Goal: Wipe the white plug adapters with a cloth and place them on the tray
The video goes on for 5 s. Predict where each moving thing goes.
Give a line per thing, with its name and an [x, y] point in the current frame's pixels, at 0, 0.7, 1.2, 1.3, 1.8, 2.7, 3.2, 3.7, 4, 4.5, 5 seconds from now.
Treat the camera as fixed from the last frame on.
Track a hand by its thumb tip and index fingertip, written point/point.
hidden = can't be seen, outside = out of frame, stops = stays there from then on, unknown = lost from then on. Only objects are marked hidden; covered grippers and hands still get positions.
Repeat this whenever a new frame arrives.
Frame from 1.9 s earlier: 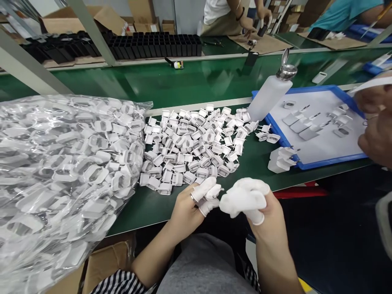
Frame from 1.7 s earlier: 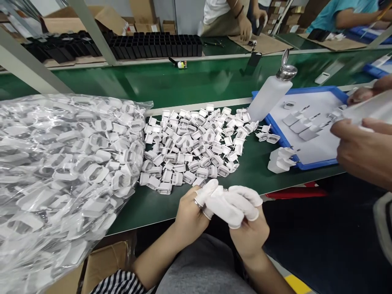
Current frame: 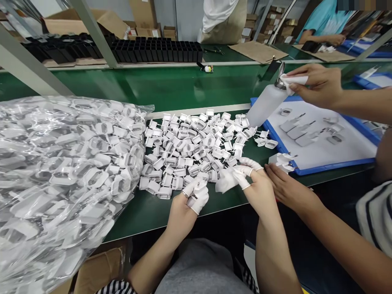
white wiping cloth: [228, 179] [240, 168] [240, 167] [242, 167] [252, 174] [256, 172] [255, 176] [261, 213] [244, 212] [211, 259] [212, 241]
white plug adapter: [201, 189] [204, 192] [208, 193] [210, 194] [207, 196] [209, 197] [211, 198] [276, 262] [240, 240] [222, 238] [203, 220]
white plug adapter: hidden hidden hidden hidden hidden hidden hidden hidden hidden [196, 286] [183, 260]
left hand: [208, 194]/[205, 181] [212, 196]/[209, 183] [215, 200]/[214, 185] [216, 202]/[215, 186] [214, 203]/[214, 188] [215, 206]/[216, 192] [217, 207]/[218, 192] [273, 271]/[279, 246] [245, 260]/[253, 244] [221, 264]/[220, 258] [203, 240]/[205, 229]
right hand: [236, 171]/[231, 170] [266, 155]/[259, 148] [254, 178]/[252, 176] [253, 175]/[253, 175] [273, 171]/[271, 174] [273, 173]/[265, 168] [267, 170]/[269, 157] [263, 193]/[249, 180] [246, 207]/[236, 190] [231, 246]/[208, 243] [208, 237]/[198, 238]

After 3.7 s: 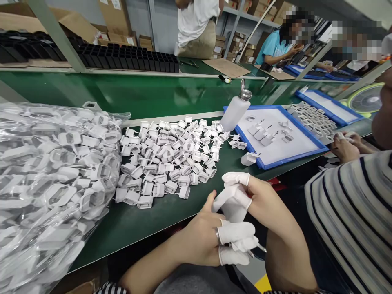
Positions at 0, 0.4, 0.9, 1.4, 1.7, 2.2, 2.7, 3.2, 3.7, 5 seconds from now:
white wiping cloth: [233, 204] [220, 207] [194, 258] [195, 240] [202, 244] [204, 218] [200, 219] [196, 219] [191, 214] [187, 237]
white plug adapter: [246, 243] [216, 231] [198, 229] [183, 219] [190, 226] [184, 254] [211, 232] [185, 213] [181, 210] hidden
white plug adapter: hidden hidden [174, 276] [164, 260] [169, 266] hidden hidden hidden hidden [164, 261]
left hand: [244, 252]/[248, 230] [220, 246]/[227, 232] [196, 249]/[198, 248] [182, 236]/[186, 227] [183, 242]/[185, 251] [191, 268]/[187, 226] [213, 259]/[221, 225] [186, 215]/[190, 200] [180, 214]/[186, 197] [190, 266]/[197, 261]
right hand: [234, 187]/[222, 177] [221, 201]/[213, 188] [211, 239]/[191, 243] [190, 236]/[181, 240] [217, 236]/[201, 246] [209, 203]/[200, 203] unknown

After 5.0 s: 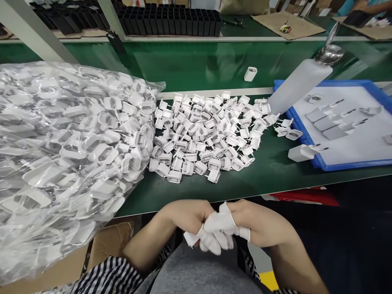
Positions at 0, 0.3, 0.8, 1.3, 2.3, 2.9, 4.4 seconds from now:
white wiping cloth: [217, 224] [224, 221] [234, 189] [231, 191] [225, 193] [240, 194] [237, 197]
white plug adapter: hidden hidden [218, 180] [217, 173] [212, 184] [210, 178] [217, 194]
white plug adapter: [191, 238] [194, 240] [204, 218] [213, 200] hidden [201, 169] hidden
left hand: [220, 254]/[226, 250] [227, 256]/[234, 250] [221, 187]/[224, 178] [220, 176]/[225, 181] [206, 163]/[215, 158] [205, 164]/[208, 161] [221, 210]/[219, 179]
right hand: [223, 229]/[225, 242] [235, 224]/[220, 235] [233, 192]/[222, 179] unknown

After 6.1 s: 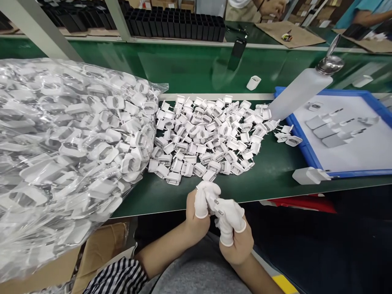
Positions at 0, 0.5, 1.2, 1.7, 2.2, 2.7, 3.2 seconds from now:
white wiping cloth: [227, 212] [225, 215] [221, 196] [226, 198] [237, 195] [251, 209] [296, 237]
white plug adapter: [213, 202] [214, 198] hidden hidden hidden [218, 190] [279, 142]
white plug adapter: hidden hidden hidden hidden hidden [219, 207] [270, 156]
left hand: [202, 187]/[218, 195] [221, 201]/[218, 187] [205, 177]/[211, 201] [220, 193]/[220, 214] [221, 187]/[220, 208] [222, 183]/[226, 183] [283, 133]/[287, 137]
right hand: [226, 219]/[222, 200] [223, 213]/[215, 214] [222, 200]/[211, 185] [232, 203]/[214, 206] [236, 199]/[221, 203] [251, 197]/[243, 191] [306, 221]/[289, 213]

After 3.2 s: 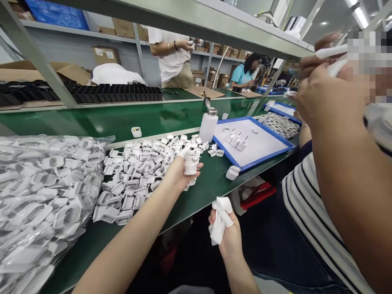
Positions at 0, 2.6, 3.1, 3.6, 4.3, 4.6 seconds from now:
white wiping cloth: [220, 218] [260, 176] [192, 204] [135, 227] [167, 223] [164, 224]
white plug adapter: [192, 158] hidden [99, 188] [117, 208] [132, 223] [138, 218]
white plug adapter: [190, 168] hidden [140, 226] [147, 232] [153, 239] [153, 237]
right hand: [220, 202]/[214, 203] [357, 55]/[330, 45] unknown

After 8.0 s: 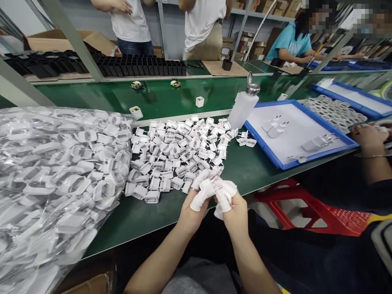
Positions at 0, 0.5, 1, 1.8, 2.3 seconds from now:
white wiping cloth: [223, 194] [207, 201] [210, 208] [232, 210] [215, 209]
white plug adapter: [209, 188] hidden hidden [201, 204] hidden
left hand: [207, 188]/[208, 174] [199, 181]/[204, 183] [192, 186]/[198, 181] [197, 190]/[206, 188] [202, 190]/[208, 192]
right hand: [218, 189]/[214, 181] [205, 205]/[198, 194] [205, 201]/[202, 194] [226, 208]/[224, 195] [215, 211]/[208, 201]

